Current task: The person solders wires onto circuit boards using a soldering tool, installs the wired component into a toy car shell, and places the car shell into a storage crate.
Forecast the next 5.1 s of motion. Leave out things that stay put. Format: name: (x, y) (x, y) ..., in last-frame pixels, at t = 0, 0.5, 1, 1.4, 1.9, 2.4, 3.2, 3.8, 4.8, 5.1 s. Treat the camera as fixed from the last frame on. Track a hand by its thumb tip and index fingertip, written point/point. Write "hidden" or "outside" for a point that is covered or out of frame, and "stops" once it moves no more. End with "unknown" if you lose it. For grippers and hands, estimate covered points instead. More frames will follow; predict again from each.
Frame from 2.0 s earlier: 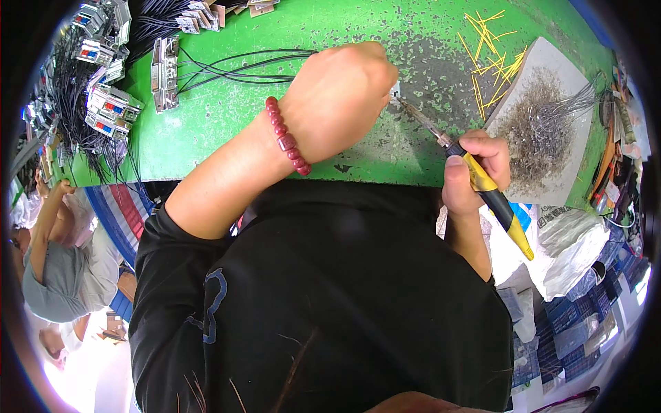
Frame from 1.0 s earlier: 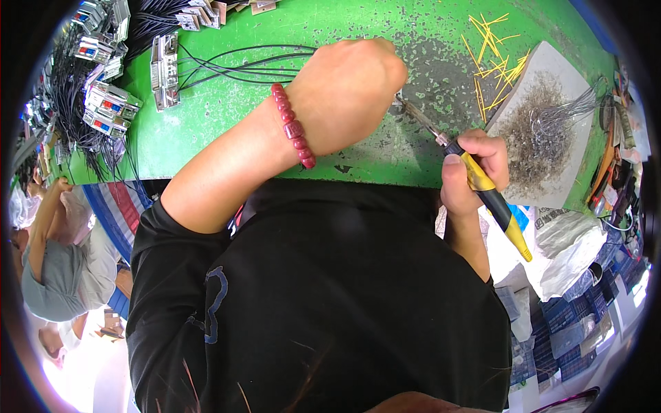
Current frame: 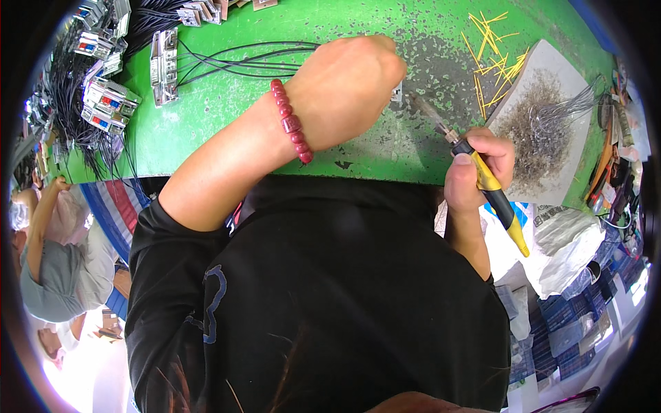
yellow and black soldering iron: (484, 176) (492, 159) (483, 174) (479, 171) (495, 170) (466, 121) (465, 127) (461, 126) (526, 178) (554, 227)
right hand: (454, 154)/(475, 140) (480, 141)/(476, 91) (456, 148)/(471, 140) (450, 145)/(463, 139) (475, 144)/(494, 126) (435, 74)/(440, 46) (423, 95)/(446, 69) (423, 92)/(439, 66) (529, 178)/(517, 113) (558, 207)/(561, 197)

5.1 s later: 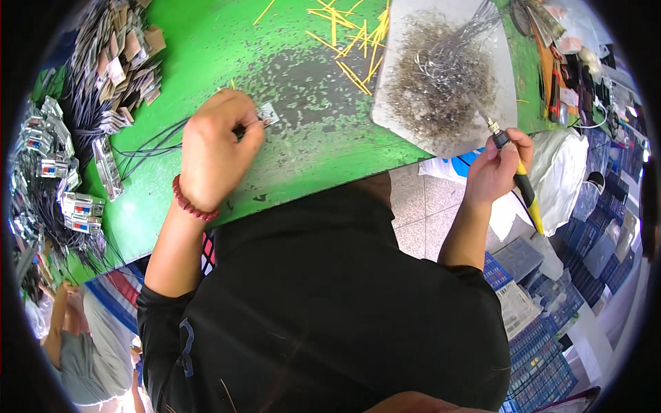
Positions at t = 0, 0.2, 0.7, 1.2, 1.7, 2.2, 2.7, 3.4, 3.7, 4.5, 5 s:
yellow and black soldering iron: (515, 163) (513, 156) (515, 158) (514, 153) (459, 150) (378, 145) (379, 143) (383, 144) (381, 143) (380, 139) (381, 137)
left hand: (252, 124)/(246, 126) (256, 123)/(251, 123) (256, 123)/(251, 122) (260, 120)/(252, 120) (263, 118)/(258, 117) (264, 116)/(258, 117) (265, 116)/(259, 117) (263, 117)/(258, 116) (263, 114)/(257, 116) (273, 112)/(258, 113) (269, 111)/(259, 112)
right hand: (511, 140)/(509, 128) (502, 135)/(506, 129) (504, 133)/(506, 128) (508, 136)/(510, 134) (438, 136)/(441, 124) (346, 140)/(361, 125) (353, 139)/(366, 120) (355, 137)/(369, 119) (354, 139)/(369, 118) (353, 132)/(356, 116) (356, 133)/(360, 117)

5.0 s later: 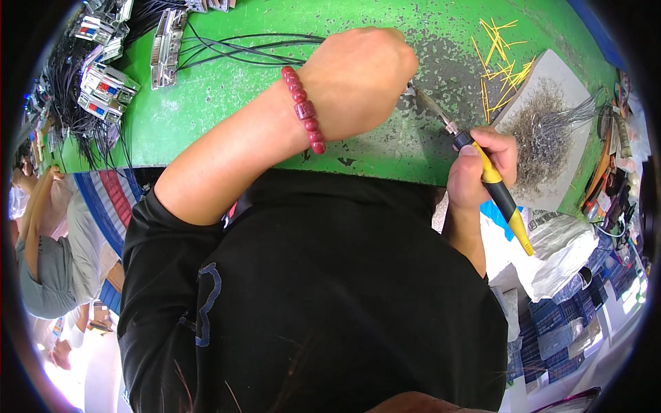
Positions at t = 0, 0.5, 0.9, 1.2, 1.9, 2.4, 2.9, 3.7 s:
yellow and black soldering iron: (484, 165) (483, 163) (491, 172) (490, 165) (472, 137) (559, 177) (604, 131) (553, 140)
left hand: (394, 81)/(380, 75) (396, 82)/(381, 75) (397, 85)/(382, 76) (397, 82)/(378, 76) (400, 56)/(399, 39) unknown
right hand: (466, 149)/(473, 136) (462, 145)/(472, 134) (472, 154)/(484, 141) (474, 143)/(493, 129) (451, 91)/(464, 75) (560, 138)/(570, 131) (597, 72)/(619, 85) (535, 100)/(550, 83)

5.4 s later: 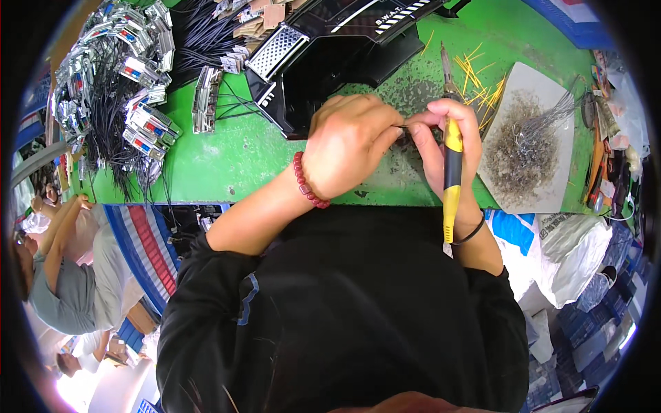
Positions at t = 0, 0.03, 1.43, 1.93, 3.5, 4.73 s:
yellow and black soldering iron: (453, 150) (454, 151) (460, 163) (463, 152) (447, 148) (426, 151)
right hand: (411, 125)/(429, 104) (414, 125)/(433, 106) (422, 137)/(434, 121) (420, 134)/(436, 110) (413, 134)/(418, 111) (408, 140)/(413, 117)

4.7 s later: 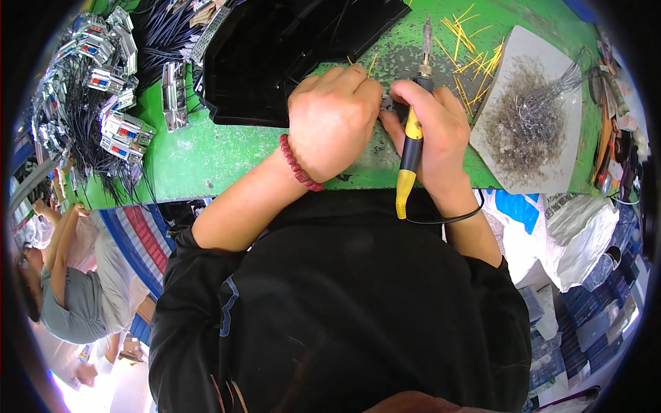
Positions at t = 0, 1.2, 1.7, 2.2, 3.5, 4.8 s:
yellow and black soldering iron: (414, 126) (571, 196) (563, 197) (474, 168) (470, 169) (470, 163)
right hand: (394, 114)/(396, 88) (567, 166)/(570, 165) (557, 175)/(559, 171) (448, 152)/(461, 143) (444, 149)/(457, 141) (441, 147)/(462, 128)

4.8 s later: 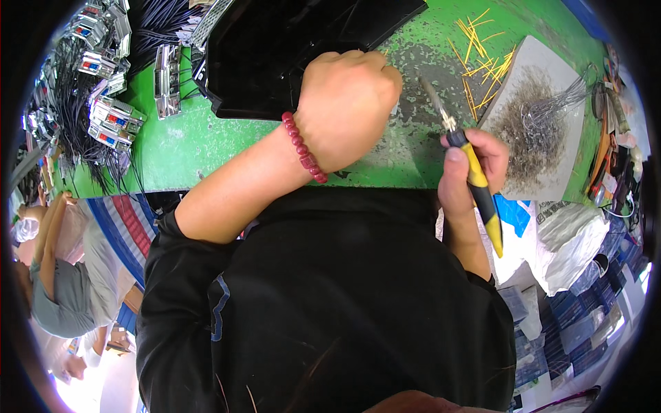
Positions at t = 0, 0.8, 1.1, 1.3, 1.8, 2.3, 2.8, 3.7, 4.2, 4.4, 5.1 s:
yellow and black soldering iron: (472, 167) (432, 153) (432, 150) (435, 150) (475, 174) (470, 171) (477, 173) (456, 112) (433, 142) stops
small white circuit board: hidden (393, 99) (393, 100) (393, 100) (394, 104) (394, 104) (397, 100) (400, 93) (406, 91) (406, 92) hidden
left hand: (383, 91)/(377, 94) (376, 96)/(372, 96) (378, 103)/(373, 102) stops
right hand: (445, 150)/(467, 132) (404, 125)/(408, 114) (404, 125)/(408, 115) (406, 123)/(413, 106) (450, 152)/(454, 137) (446, 150)/(453, 141) (456, 156)/(465, 141) (426, 86)/(443, 72) (412, 112)/(417, 104) stops

